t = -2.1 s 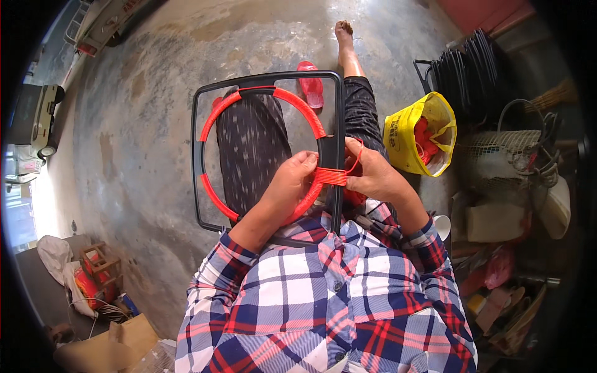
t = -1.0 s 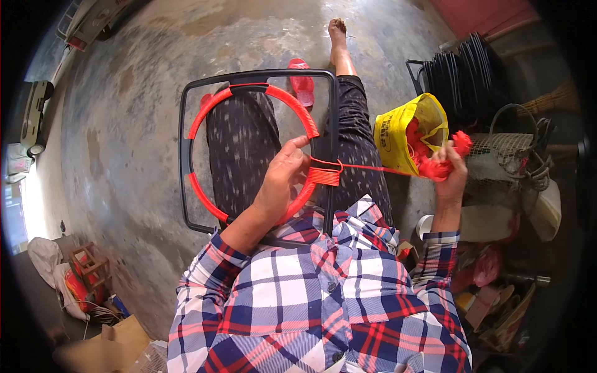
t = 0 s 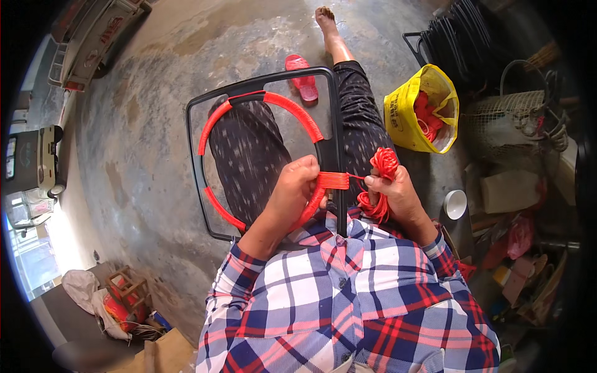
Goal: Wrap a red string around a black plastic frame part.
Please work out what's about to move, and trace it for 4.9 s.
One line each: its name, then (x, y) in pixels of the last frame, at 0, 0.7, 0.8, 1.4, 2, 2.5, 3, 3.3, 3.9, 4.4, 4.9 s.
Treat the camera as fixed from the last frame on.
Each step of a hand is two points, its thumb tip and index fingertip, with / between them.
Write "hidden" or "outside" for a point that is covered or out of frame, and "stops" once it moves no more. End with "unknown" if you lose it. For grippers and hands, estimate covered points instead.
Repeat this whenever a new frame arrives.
bundle of red string: (381, 184) (450, 157) (429, 140) (314, 126) (370, 142) (359, 150) (341, 165) (351, 152) (365, 151) (410, 149) (429, 150)
left hand: (316, 166)/(320, 174) (328, 166)/(328, 176) (322, 162)/(327, 165) (320, 163)/(319, 143) (321, 161)/(329, 149) (334, 168)/(332, 159) (307, 156)/(309, 154) (316, 164)/(315, 158) (308, 148)/(313, 151) (329, 163)/(335, 153) (333, 167)/(330, 158)
right hand: (366, 177)/(371, 186) (466, 144)/(457, 144) (436, 123)/(434, 121) (356, 157)/(362, 139) (386, 155)/(374, 140) (373, 133)/(359, 134) (337, 189)/(333, 162) (343, 174)/(339, 146) (359, 170)/(360, 137) (454, 144)/(428, 137) (428, 145)/(421, 136)

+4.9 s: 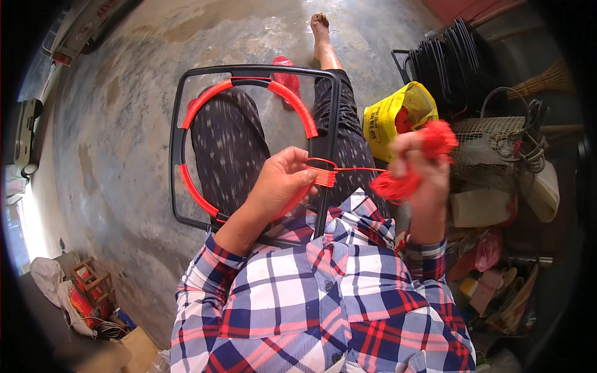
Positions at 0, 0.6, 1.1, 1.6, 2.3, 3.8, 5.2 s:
bundle of red string: (416, 161) (373, 174) (471, 172) (343, 183) (360, 182) (371, 187) (285, 137)
left hand: (317, 170)/(314, 161) (314, 170)/(313, 160) (305, 156)/(315, 155) (297, 150)/(309, 149) (279, 142)/(286, 134) (300, 163)/(304, 166) (293, 165)/(302, 150)
right hand: (416, 157)/(410, 148) (366, 177)/(364, 161) (487, 172)/(480, 158) (327, 168)/(324, 137) (374, 180)/(375, 174) (366, 178)/(366, 181) (340, 195)/(328, 187)

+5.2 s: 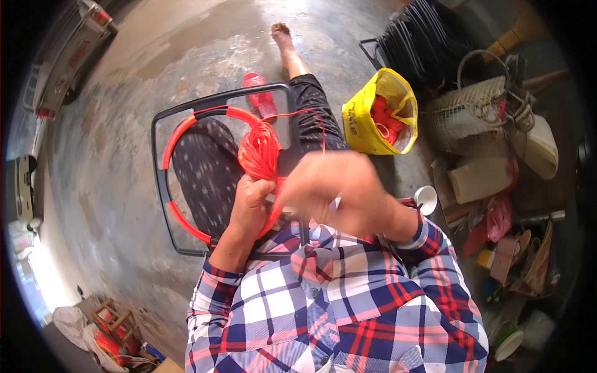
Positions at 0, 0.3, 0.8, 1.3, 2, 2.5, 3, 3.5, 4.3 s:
bundle of red string: (260, 155) (257, 154) (253, 156) (363, 152) (331, 173) (453, 140) (324, 207) (304, 165) (275, 163)
left hand: (273, 180)/(280, 164) (279, 168)/(287, 158) (274, 167)/(279, 152) (281, 169)/(286, 159) (291, 178)/(293, 171) (286, 167)/(289, 156) (276, 158)/(295, 155) (273, 157)/(291, 151) (262, 156)/(270, 155)
right hand: (308, 206)/(296, 199) (310, 175)/(304, 160) (319, 160)/(317, 140) (378, 159)/(373, 150) (326, 169)/(322, 155) (458, 126)/(457, 130) (337, 204)/(327, 188) (300, 175)/(299, 138) (301, 152)/(307, 115)

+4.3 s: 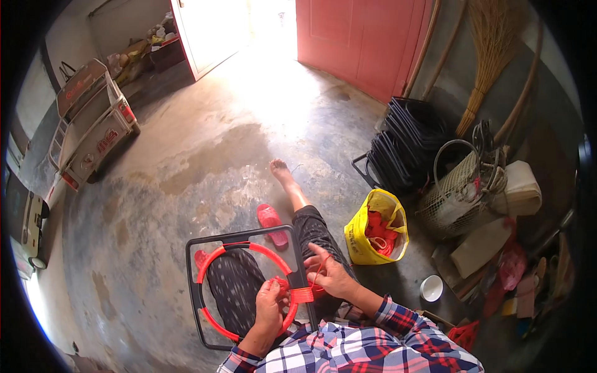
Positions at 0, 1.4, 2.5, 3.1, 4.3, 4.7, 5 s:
bundle of red string: (287, 286) (384, 263) (371, 273) (375, 291) (294, 272) (281, 284) (375, 281)
left hand: (276, 281)/(283, 281) (277, 281)/(281, 271) (286, 289)/(295, 282) (287, 288)/(300, 287) (282, 296)/(279, 280) (299, 298)/(300, 283) (294, 293)/(296, 286)
right hand: (307, 277)/(310, 247) (384, 255)/(379, 257) (366, 261)/(369, 267) (370, 279)/(375, 286) (300, 280)/(293, 265) (318, 291)/(312, 280) (400, 271)/(396, 269)

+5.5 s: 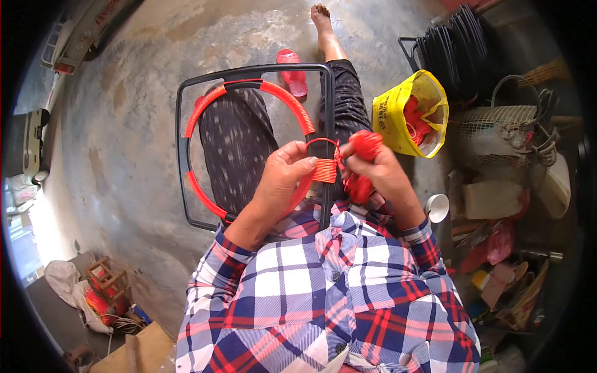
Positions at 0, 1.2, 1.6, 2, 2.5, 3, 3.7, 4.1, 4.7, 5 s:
bundle of red string: (361, 166) (327, 177) (285, 138) (354, 135) (450, 143) (365, 159) (350, 153) (341, 149) (339, 165) (358, 167)
left hand: (314, 159)/(317, 151) (290, 134)/(311, 138) (278, 137)/(281, 138) (283, 144)/(289, 139) (292, 133)/(310, 128) (299, 152)/(318, 139) (306, 156)/(312, 161) (305, 155)/(307, 162) (305, 154)/(308, 157) (306, 151)/(310, 157)
right hand: (359, 157)/(358, 149) (332, 187)/(325, 162) (332, 149)/(334, 112) (361, 134)/(360, 122) (467, 128)/(461, 127) (352, 150)/(348, 150) (334, 156)/(335, 153) (325, 160)/(325, 152) (324, 183)/(335, 162) (349, 166)/(345, 151)

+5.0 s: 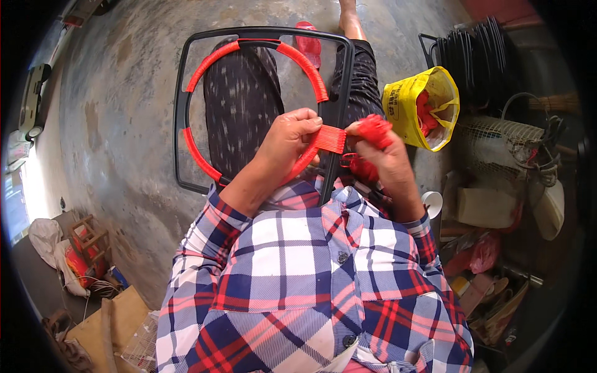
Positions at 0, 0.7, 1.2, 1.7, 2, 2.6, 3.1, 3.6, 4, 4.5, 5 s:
bundle of red string: (369, 145) (414, 105) (338, 105) (305, 97) (295, 94) (313, 101) (489, 173) (382, 137) (464, 189) (367, 177) (302, 106)
left hand: (319, 119)/(321, 126) (309, 105)/(320, 98) (308, 111)/(309, 100) (318, 125)/(326, 107) (302, 111)/(314, 102) (315, 124)/(327, 108) (314, 118)/(323, 107) (322, 122)/(324, 113) (321, 120)/(320, 117) (303, 96)/(324, 101) (290, 100)/(297, 101)
right hand: (361, 142)/(359, 126) (418, 103)/(417, 87) (360, 112)/(369, 93) (338, 134)/(337, 114) (380, 114)/(381, 102) (352, 127)/(353, 110) (512, 172)/(506, 155) (373, 134)/(371, 117) (480, 190)/(485, 178) (380, 180)/(366, 158) (352, 116)/(359, 77)

